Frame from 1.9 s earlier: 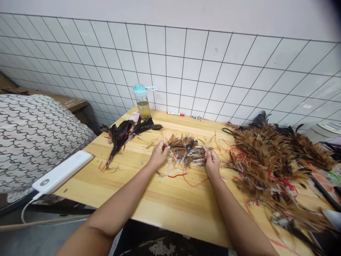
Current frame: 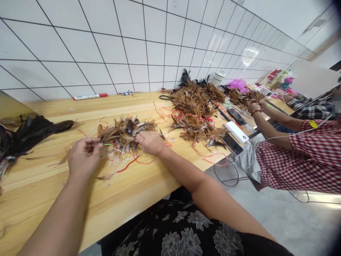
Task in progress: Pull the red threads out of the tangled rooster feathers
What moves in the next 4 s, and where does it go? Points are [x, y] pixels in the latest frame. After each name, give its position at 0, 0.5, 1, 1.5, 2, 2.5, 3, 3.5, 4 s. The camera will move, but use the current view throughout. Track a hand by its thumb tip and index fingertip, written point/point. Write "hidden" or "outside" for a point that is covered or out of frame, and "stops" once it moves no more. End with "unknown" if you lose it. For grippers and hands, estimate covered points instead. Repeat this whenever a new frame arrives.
small tuft of tan feathers: [131, 132] [135, 130] [133, 130] [125, 131] [126, 131] [130, 129] [130, 136] [132, 140] [133, 139]
left hand: [101, 145]/[98, 141] [99, 143]/[92, 140] [102, 140]/[97, 139] [123, 142]/[118, 140] [130, 144]/[126, 143] [124, 144]/[122, 142] [118, 145]/[114, 143] [115, 145]/[112, 143] [113, 144]/[111, 143]
right hand: [137, 140]/[138, 140] [141, 136]/[141, 138] [140, 133]/[143, 140] [133, 139]/[136, 145] [133, 138]/[138, 144] [137, 139]/[140, 145] [136, 143]/[141, 147] [138, 147]/[141, 151] [138, 144]/[143, 150]

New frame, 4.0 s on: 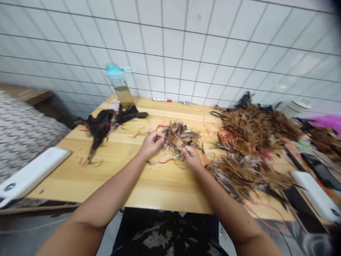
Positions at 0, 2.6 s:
small tuft of tan feathers: [178, 142] [188, 170]
right hand: [181, 149]/[182, 155] [200, 181]/[194, 184]

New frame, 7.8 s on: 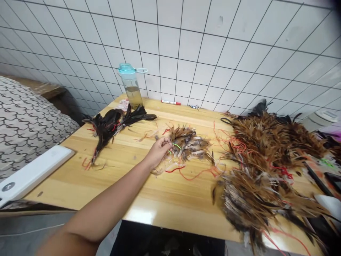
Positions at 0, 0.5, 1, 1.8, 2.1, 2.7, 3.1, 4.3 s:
small tuft of tan feathers: hidden hidden hidden outside [337, 244] [283, 217] [267, 208] [330, 246]
bundle of brown rooster feathers: [246, 199] [246, 199] [246, 199] [246, 199] [257, 209] [249, 190] [213, 160] [206, 151]
left hand: [174, 144]/[170, 145] [174, 145]/[170, 145] [174, 146]/[171, 144] [208, 225]/[231, 200] [239, 231]/[274, 210] [239, 195]/[249, 190] [210, 167]/[221, 164] [261, 205]/[265, 203]

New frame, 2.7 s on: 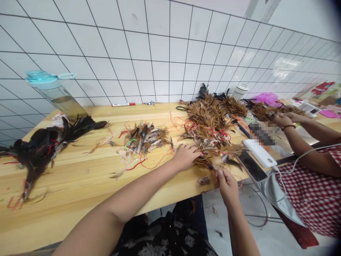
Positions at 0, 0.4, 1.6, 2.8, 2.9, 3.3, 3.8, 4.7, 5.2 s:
small tuft of tan feathers: [219, 161] [211, 161] [240, 165] [251, 184] [253, 186] [248, 195] [246, 191] [217, 168] [192, 158]
bundle of brown rooster feathers: [201, 154] [171, 143] [163, 136] stops
thin dark feather: [192, 206] [192, 206] [192, 206] hidden hidden hidden hidden [146, 158] [144, 156]
left hand: [195, 161]/[201, 154] [170, 149]/[178, 144] [210, 161]/[214, 159] [190, 209]/[194, 207] [193, 206]/[193, 206] unknown
right hand: [218, 169]/[218, 179] [215, 167]/[213, 176] [241, 176]/[237, 183] [253, 195]/[249, 201] [254, 198]/[250, 204] [253, 210]/[251, 216] [250, 205]/[248, 210] [219, 179]/[218, 183] [197, 169]/[196, 179]

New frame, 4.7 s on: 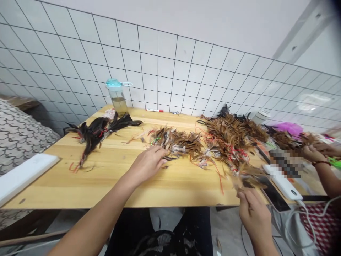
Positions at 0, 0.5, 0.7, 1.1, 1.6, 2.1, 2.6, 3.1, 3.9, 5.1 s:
small tuft of tan feathers: [238, 182] [216, 167] [194, 156] [174, 144] [164, 138] [166, 139] [166, 139] [167, 142] [172, 139] [167, 140]
left hand: [165, 160]/[169, 156] [184, 175]/[188, 174] [192, 165]/[192, 163] [178, 150]/[174, 155] [163, 138]/[160, 141] [165, 141]/[162, 145] [167, 142]/[163, 147] [169, 146]/[165, 149] [142, 139]/[144, 140] [164, 142]/[161, 144]
right hand: [239, 193]/[238, 197] [221, 176]/[217, 186] [193, 162]/[193, 171] [173, 151]/[174, 159] [163, 145]/[164, 150] [164, 147]/[165, 151] [166, 148]/[166, 147] [164, 151]/[167, 155] [170, 144]/[171, 149] [167, 148]/[166, 152]

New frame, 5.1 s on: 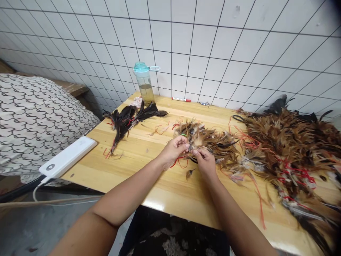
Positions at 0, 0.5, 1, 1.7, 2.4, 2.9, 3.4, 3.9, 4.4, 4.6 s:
small tuft of tan feathers: [195, 142] [196, 142] [208, 139] [199, 142] [196, 144] [213, 138] [213, 137] [197, 142] [199, 142] [216, 139]
small gray-brown feather: [189, 174] [189, 174] [189, 174] [188, 150] hidden hidden hidden hidden hidden hidden
left hand: [192, 145]/[187, 145] [192, 146]/[189, 144] [191, 168]/[196, 173] [192, 146]/[188, 144] [195, 149]/[190, 148] [196, 155]/[196, 154] [191, 145]/[188, 146] [195, 147]/[190, 147] [194, 148]/[192, 147] [198, 157]/[199, 150]
right hand: [193, 150]/[191, 154] [192, 151]/[192, 156] [207, 145]/[205, 148] [200, 148]/[198, 152] [192, 152]/[193, 156] [213, 143]/[211, 147] [211, 144]/[209, 148] [194, 151]/[195, 156] [196, 150]/[196, 154] [213, 144]/[211, 147]

